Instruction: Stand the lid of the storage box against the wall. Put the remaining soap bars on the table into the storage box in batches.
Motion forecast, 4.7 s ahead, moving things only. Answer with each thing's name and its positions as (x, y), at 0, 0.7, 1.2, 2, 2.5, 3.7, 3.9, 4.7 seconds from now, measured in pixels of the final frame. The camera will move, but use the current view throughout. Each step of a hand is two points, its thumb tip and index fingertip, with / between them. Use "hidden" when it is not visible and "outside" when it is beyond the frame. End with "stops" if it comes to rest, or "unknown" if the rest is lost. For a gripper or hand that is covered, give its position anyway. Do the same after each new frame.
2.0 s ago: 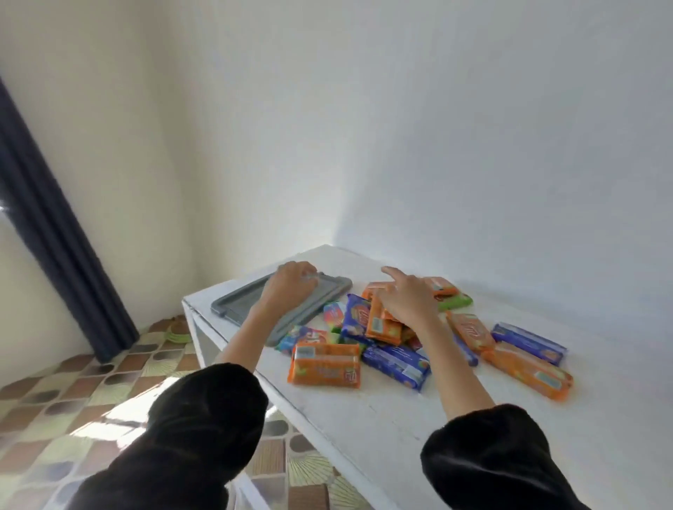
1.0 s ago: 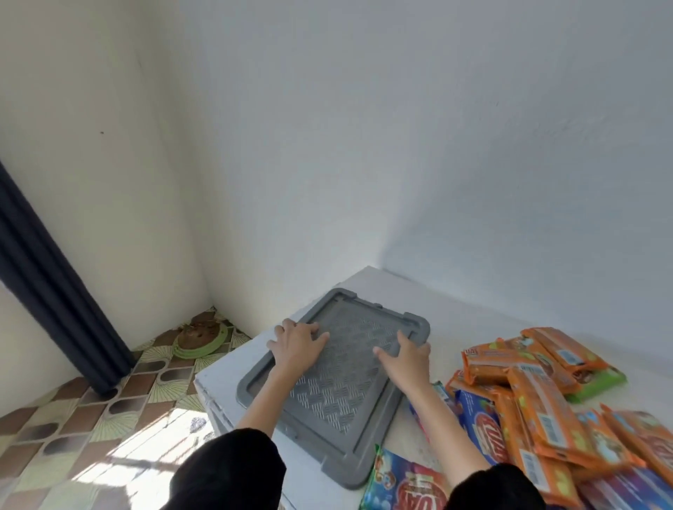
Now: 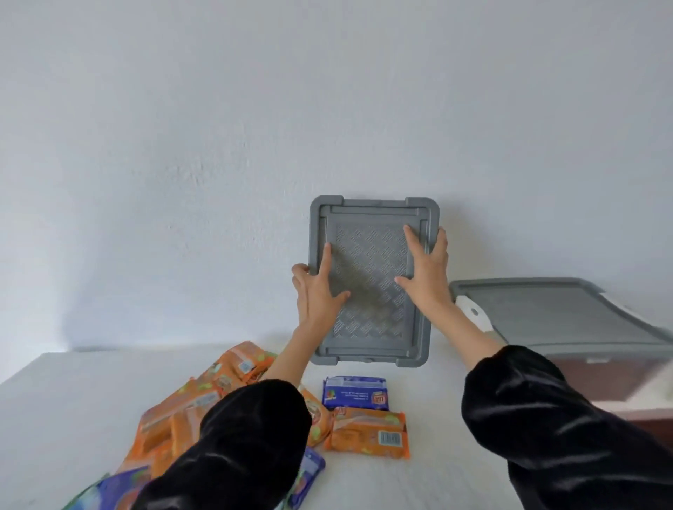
gray plastic box lid: (372, 281) (376, 296) stops
orange soap bar: hidden hidden (204, 439) (198, 401) (517, 410) outside outside hidden
orange soap bar: (314, 415) (314, 415) (287, 408) (295, 368) (569, 352) (654, 494) (659, 493) hidden
left hand: (347, 290)/(325, 240) (326, 307)/(305, 270) (254, 411)/(198, 393) (227, 407)/(224, 377) (517, 400)/(504, 342) outside/(624, 480) outside/(628, 482) outside/(284, 506)
right hand: (399, 276)/(408, 223) (384, 288)/(392, 249) (277, 418)/(285, 387) (280, 375)/(285, 344) (570, 375)/(541, 317) outside/(635, 474) outside/(649, 475) (389, 472)/(359, 400)

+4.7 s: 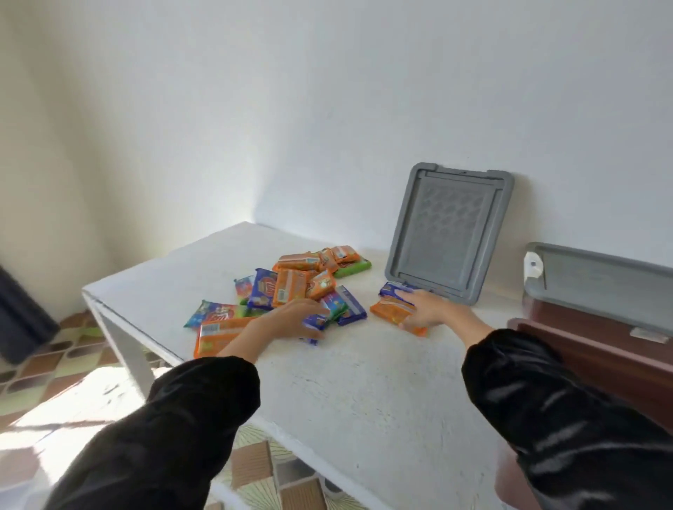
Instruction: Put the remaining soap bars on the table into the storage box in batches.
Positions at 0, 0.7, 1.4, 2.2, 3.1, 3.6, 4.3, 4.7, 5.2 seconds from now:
blue soap bar: (308, 326) (310, 342) (337, 311) (589, 430) (558, 425) stops
orange soap bar: (397, 313) (403, 323) (428, 289) (668, 447) (661, 468) stops
orange soap bar: (223, 335) (223, 335) (223, 335) (223, 335) (223, 335) (233, 336) (237, 338) (239, 332) (421, 291)
orange soap bar: (290, 287) (290, 287) (290, 287) (290, 287) (290, 287) (296, 289) (291, 297) (301, 293) (511, 279)
left hand: (323, 334)/(330, 310) (343, 367)/(346, 325) (354, 324)/(359, 291) (589, 446)/(609, 410) (468, 306)/(472, 292) (244, 356)/(242, 311) (248, 349)/(244, 316) (246, 346)/(249, 310) (433, 312)/(444, 267)
right hand: (396, 326)/(397, 286) (402, 327)/(399, 300) (419, 303)/(405, 262) outside/(656, 410) (519, 320)/(513, 284) (289, 307)/(293, 277) (278, 315)/(266, 291) (280, 303)/(274, 282) (523, 311)/(489, 277)

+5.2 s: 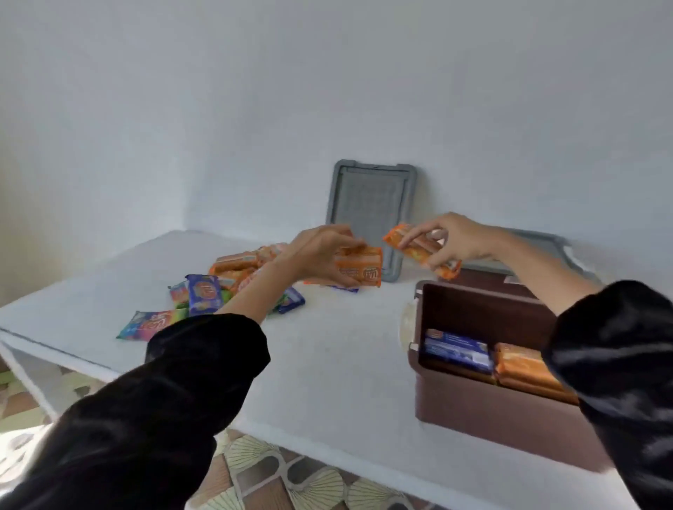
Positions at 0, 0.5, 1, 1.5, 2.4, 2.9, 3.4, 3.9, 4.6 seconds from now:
orange soap bar: (349, 267) (476, 331) (473, 349) (466, 352) stops
orange soap bar: (423, 251) (550, 352) (532, 361) (535, 372) stops
blue soap bar: (204, 294) (204, 294) (204, 294) (204, 294) (212, 286) (216, 278) (347, 240) (486, 326) (486, 344)
orange soap bar: (262, 282) (262, 282) (262, 282) (262, 282) (251, 287) (262, 278) (400, 242) (539, 339) (531, 350)
left hand: (360, 282)/(366, 244) (495, 351)/(502, 313) (492, 363)/(494, 329) (466, 289)/(464, 282) (237, 298)/(206, 272) (224, 297)/(214, 263) (348, 265)/(355, 221) (466, 342)/(516, 324) (480, 359)/(519, 336)
right hand: (427, 271)/(399, 247) (576, 380)/(537, 359) (555, 383)/(529, 368) (506, 306)/(490, 298) (248, 297)/(240, 276) (256, 291)/(247, 271) (398, 261)/(389, 229) (538, 361)/(520, 324) (536, 367)/(521, 325)

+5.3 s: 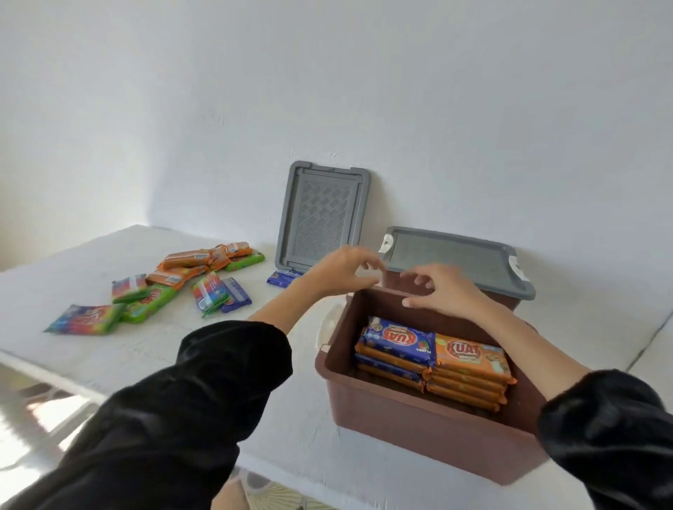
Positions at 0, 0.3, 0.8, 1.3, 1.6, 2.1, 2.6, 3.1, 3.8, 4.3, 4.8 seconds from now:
rainbow soap bar: (129, 288) (129, 288) (130, 289) (132, 288) (142, 263) (285, 220) (395, 306) (398, 337) (403, 336) (393, 332) (393, 332)
rainbow soap bar: (210, 292) (210, 292) (201, 292) (207, 294) (216, 269) (344, 242) (472, 321) (467, 349) (472, 350) hidden hidden
left hand: (379, 277)/(385, 269) (246, 255)/(250, 246) (143, 284)/(117, 277) (146, 282)/(139, 284) (155, 265)/(140, 256) (282, 232)/(285, 202) (386, 319)/(411, 297) (381, 345)/(417, 331) (416, 349)/(427, 315) (242, 260)/(247, 250) (129, 341)/(118, 298)
right hand: (401, 302)/(400, 275) (283, 260)/(282, 236) (182, 300)/(194, 266) (198, 305)/(196, 280) (206, 282)/(199, 254) (332, 254)/(319, 217) (467, 343)/(437, 289) (464, 359)/(434, 317) (441, 343)/(437, 315) (279, 257)/(276, 237) (204, 304)/(216, 277)

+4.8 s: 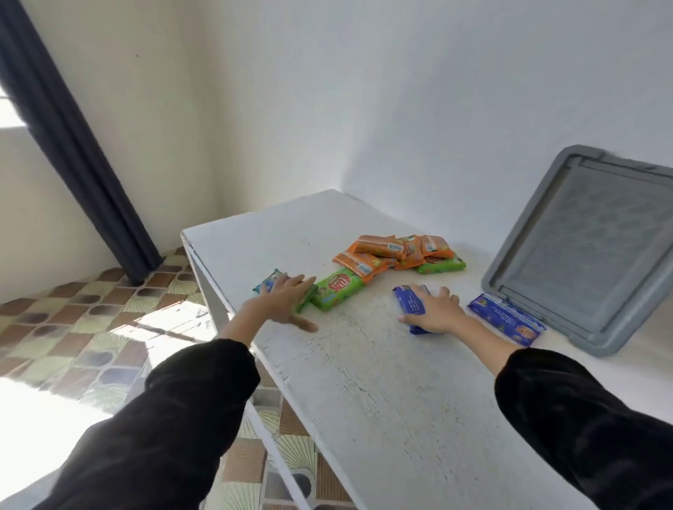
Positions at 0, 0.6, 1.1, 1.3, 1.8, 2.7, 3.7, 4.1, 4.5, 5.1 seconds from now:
rainbow soap bar: (282, 289) (311, 285) outside outside outside outside hidden hidden outside hidden
blue soap bar: (414, 309) (445, 299) outside outside outside outside hidden hidden outside hidden
green soap bar: (336, 287) (336, 287) (336, 287) (336, 287) (336, 287) (336, 287) (343, 285) (352, 284) (593, 321) outside
blue soap bar: (506, 319) (506, 319) (506, 319) (506, 319) (506, 319) (506, 319) (498, 317) (515, 313) outside outside
left hand: (317, 329)/(315, 275) (336, 299)/(329, 267) outside outside outside outside (355, 298)/(358, 268) (368, 292)/(374, 262) (604, 351)/(661, 309) outside
right hand: (396, 315)/(412, 282) (423, 304)/(427, 263) outside outside outside outside (488, 327)/(487, 294) (504, 323)/(492, 282) outside outside

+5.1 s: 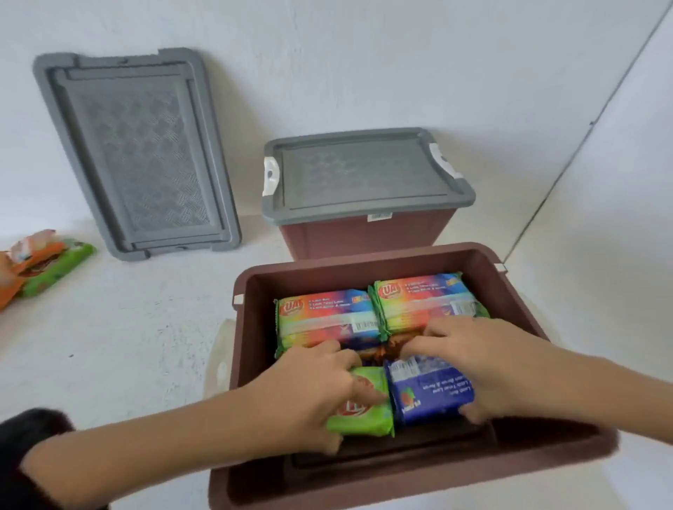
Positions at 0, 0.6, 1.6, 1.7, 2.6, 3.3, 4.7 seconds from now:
green soap bar: (357, 403) (360, 406) hidden hidden hidden hidden (371, 427)
blue soap bar: (431, 386) (416, 395) hidden hidden hidden hidden (426, 422)
orange soap bar: outside outside outside outside outside outside (357, 394)
orange soap bar: (36, 249) (36, 249) (36, 249) (36, 249) (35, 249) (2, 178) (429, 384)
left hand: (348, 425)/(398, 383) (350, 413)/(390, 362) outside outside outside outside (372, 415)/(376, 343)
right hand: (442, 407)/(384, 348) (458, 426)/(412, 365) (32, 273)/(14, 259) (4, 280)/outside (8, 262)/(35, 238) outside (419, 410)/(370, 348)

